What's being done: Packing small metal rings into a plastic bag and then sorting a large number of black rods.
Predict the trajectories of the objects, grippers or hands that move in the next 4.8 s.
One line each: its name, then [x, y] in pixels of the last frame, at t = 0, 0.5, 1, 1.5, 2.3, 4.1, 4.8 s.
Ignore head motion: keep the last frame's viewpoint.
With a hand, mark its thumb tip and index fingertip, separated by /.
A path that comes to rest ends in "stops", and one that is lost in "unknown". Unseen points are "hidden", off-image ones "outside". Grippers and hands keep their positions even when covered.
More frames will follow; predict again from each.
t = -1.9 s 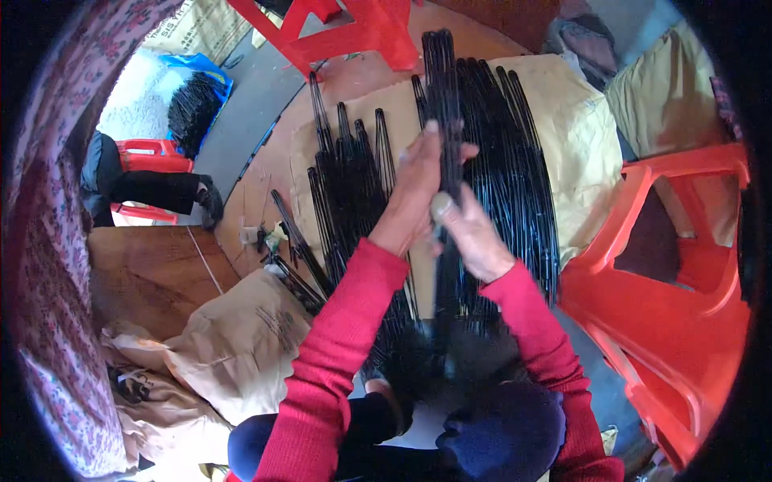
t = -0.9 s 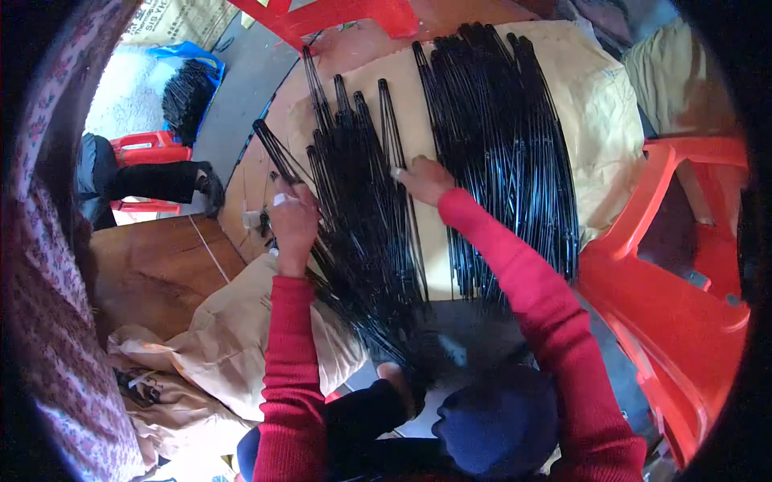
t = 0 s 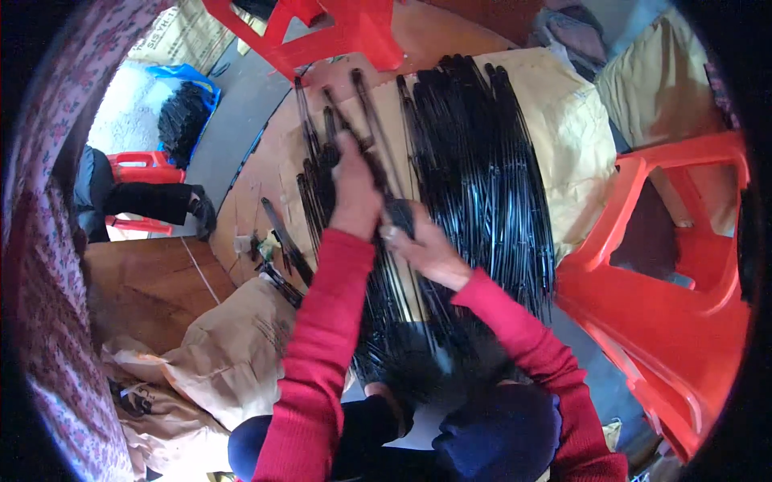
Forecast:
slim black rod set: [386, 199] [497, 192] hidden hidden hidden hidden hidden
slim black rod set: [401, 207] [499, 192] hidden hidden hidden hidden hidden
bundle of black rods: hidden [360, 226] [362, 223] [370, 218] [426, 170] hidden hidden
bundle of black rods: hidden hidden hidden hidden [351, 208] [429, 202] [475, 190]
slim black rod set: [315, 151] [315, 151] [315, 151] [315, 151] [315, 151] [318, 176] [468, 182]
left hand: [334, 134]/[364, 134] [331, 215]/[310, 207] [298, 238]/[285, 215] [352, 225]/[343, 221] [424, 219]/[418, 209] [319, 231]/[326, 209] [403, 247]/[394, 235]
right hand: [387, 223]/[392, 207] [481, 179]/[503, 157] [370, 213]/[388, 198] [377, 225]/[377, 219] [437, 173]/[437, 158] [432, 163]/[420, 170] [458, 164]/[480, 135]

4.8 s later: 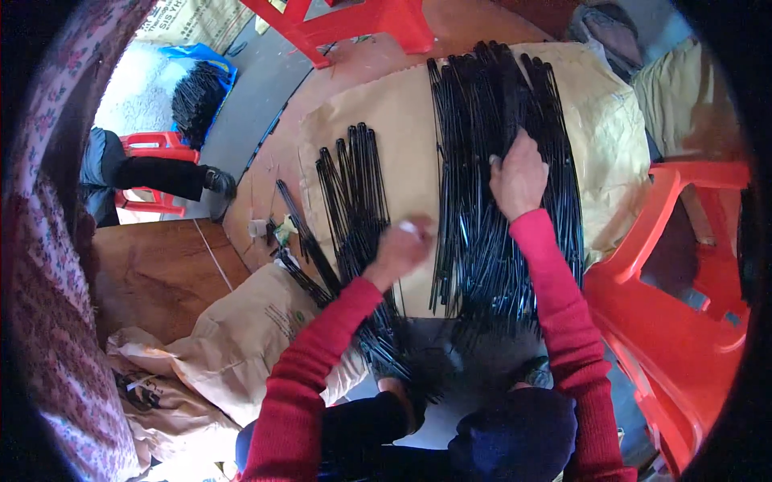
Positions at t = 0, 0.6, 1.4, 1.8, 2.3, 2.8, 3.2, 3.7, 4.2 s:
bundle of black rods: [359, 217] [362, 218] [428, 186] [503, 186] [495, 195] hidden hidden hidden hidden
bundle of black rods: hidden hidden hidden [391, 229] [394, 229] [410, 213] [488, 203] hidden hidden
slim black rod set: [338, 229] [338, 229] [338, 229] [338, 229] [338, 229] [338, 229] [338, 229] [343, 242] [364, 226]
left hand: [433, 239]/[424, 226] [380, 213]/[368, 207] [431, 187]/[428, 169] [379, 208]/[364, 206] [406, 232]/[383, 224] [405, 210]/[403, 205] [444, 236]/[441, 217] [352, 231]/[329, 221] [380, 212]/[363, 206]
right hand: [497, 157]/[522, 130] [465, 169]/[471, 143] [411, 214]/[415, 177] [485, 153]/[495, 160] [471, 178]/[500, 176] [397, 245]/[398, 216] [463, 197]/[493, 192] [475, 201]/[513, 225] [469, 206]/[499, 212]

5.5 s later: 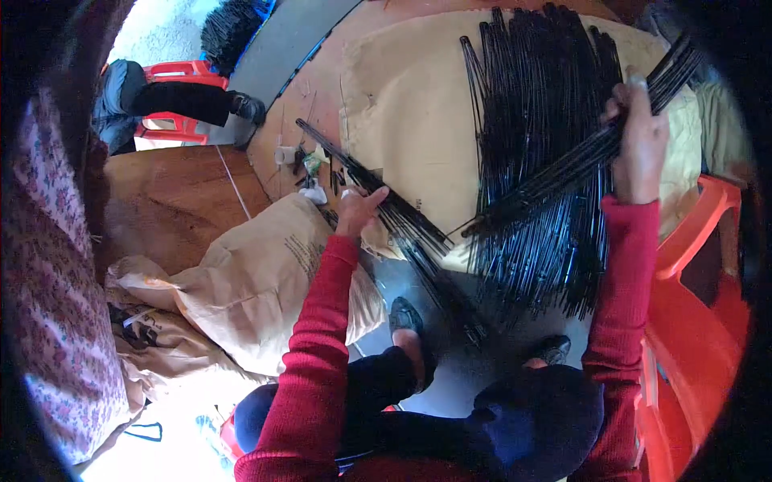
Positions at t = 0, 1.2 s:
slim black rod set: [416, 259] [369, 190]
left hand: [383, 189]/[369, 198] [323, 131]/[332, 135]
right hand: [635, 75]/[620, 85] [566, 139]/[596, 120]

